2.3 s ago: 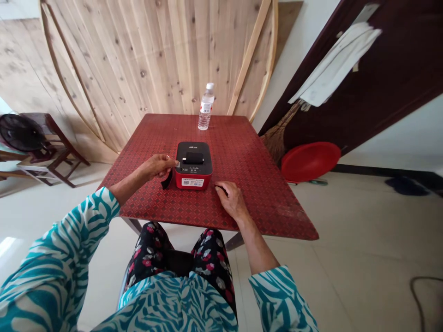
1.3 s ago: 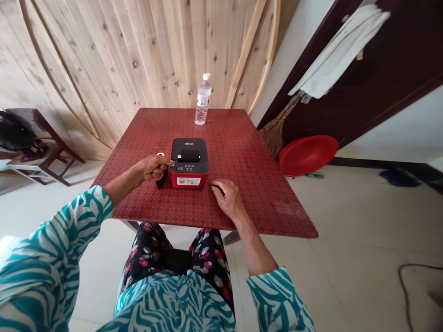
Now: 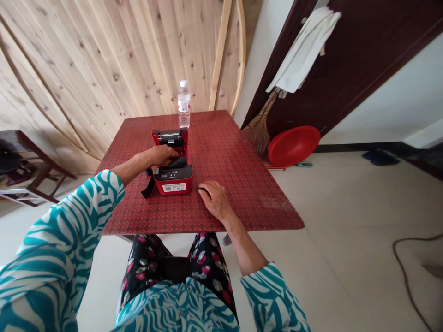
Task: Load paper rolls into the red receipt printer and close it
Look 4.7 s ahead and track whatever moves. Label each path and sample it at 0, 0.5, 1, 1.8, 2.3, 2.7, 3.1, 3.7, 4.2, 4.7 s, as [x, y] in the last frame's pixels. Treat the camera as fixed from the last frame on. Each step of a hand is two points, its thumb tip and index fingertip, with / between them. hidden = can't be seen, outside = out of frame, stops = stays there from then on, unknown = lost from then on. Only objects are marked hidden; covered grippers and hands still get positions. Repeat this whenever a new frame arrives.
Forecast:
black paper roll with white core: [177, 160] [177, 161] [156, 149] [147, 158] stops
black paper roll with white core: [149, 171] [149, 171] [149, 171] [149, 171] [149, 171] [145, 171] [135, 166] [169, 159] [172, 160] [173, 165]
left hand: [168, 163]/[172, 165] [167, 165]/[177, 165] [157, 153]/[158, 142] [149, 161]/[149, 154] [136, 168]/[135, 164] [148, 175]/[147, 171] [141, 171]/[134, 163] [164, 161]/[171, 158] [167, 164]/[171, 163] [169, 166]/[172, 169]

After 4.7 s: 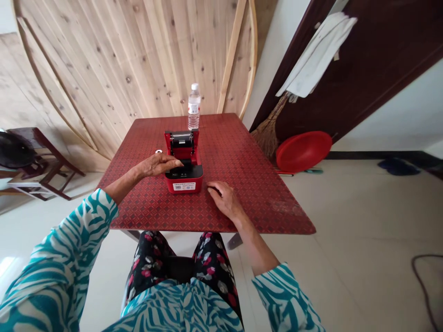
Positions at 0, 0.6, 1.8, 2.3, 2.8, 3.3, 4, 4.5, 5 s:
left hand: [181, 164]/[183, 167] [184, 184]/[185, 172] [147, 180]/[147, 173] [162, 168]/[164, 173] [167, 168]/[163, 171] stops
right hand: [209, 188]/[205, 186] [202, 131]/[192, 136] [210, 189]/[207, 187] [209, 194]/[205, 192] stops

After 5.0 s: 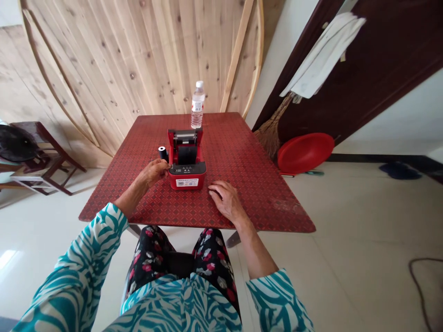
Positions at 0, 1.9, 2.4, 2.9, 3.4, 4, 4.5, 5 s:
black paper roll with white core: [163, 153] [163, 153] [163, 153] [163, 153] [163, 154] [158, 148] [180, 151] [187, 158]
black paper roll with white core: [186, 155] hidden [139, 149] [152, 152] stops

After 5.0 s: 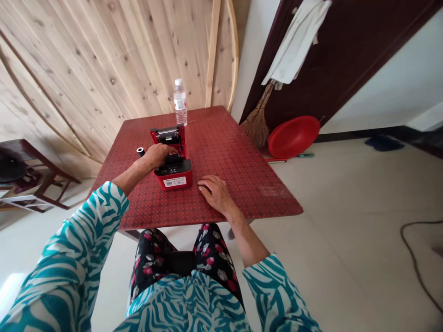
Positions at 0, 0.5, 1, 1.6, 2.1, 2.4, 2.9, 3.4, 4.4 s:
black paper roll with white core: [172, 159] [173, 158] [169, 163] [160, 160] stops
left hand: [165, 159]/[178, 155] [168, 161]/[177, 162] [169, 164]/[172, 165] [169, 168]/[172, 166] [167, 171]/[169, 169] [168, 173]/[169, 169] [164, 173]/[164, 163] [162, 175]/[163, 163] [151, 172]/[158, 169]
right hand: [201, 187]/[197, 186] [201, 187]/[196, 186] [201, 188]/[197, 186] [194, 171]/[189, 166] [189, 125]/[182, 126] [192, 143]/[182, 146] [193, 161]/[183, 159] [192, 162]/[182, 159] [199, 161]/[193, 161]

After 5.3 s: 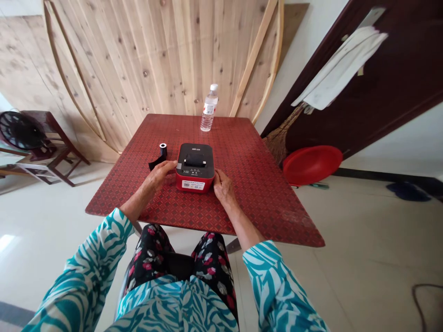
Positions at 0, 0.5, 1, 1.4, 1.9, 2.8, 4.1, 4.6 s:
black paper roll with white core: [200, 159] [200, 159] [200, 159] [200, 159] [204, 156] [207, 158] [168, 157] [175, 163]
left hand: [177, 160]/[178, 165] [179, 164]/[177, 164] [178, 164]/[176, 163] [178, 164]/[176, 162] [188, 155]/[191, 154] [192, 160]/[199, 156] [168, 161]/[170, 152] [169, 161]/[172, 153]

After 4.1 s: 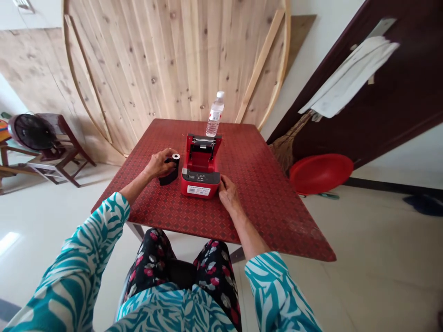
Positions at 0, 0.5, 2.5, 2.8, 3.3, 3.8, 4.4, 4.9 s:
black paper roll with white core: [175, 163] [184, 168] stops
left hand: [174, 165]/[175, 157] [174, 165]/[177, 158] [197, 165]/[205, 168] [200, 164]/[201, 169] [199, 177]/[201, 175] [195, 178]/[195, 175] [185, 169]/[191, 167] [174, 182]/[177, 175]
right hand: [218, 179]/[212, 176] [217, 179]/[211, 176] [216, 178]/[210, 173] [216, 179]/[210, 174] [226, 141]/[223, 137] [223, 163]/[211, 161] [222, 174]/[209, 168] [227, 173]/[221, 170]

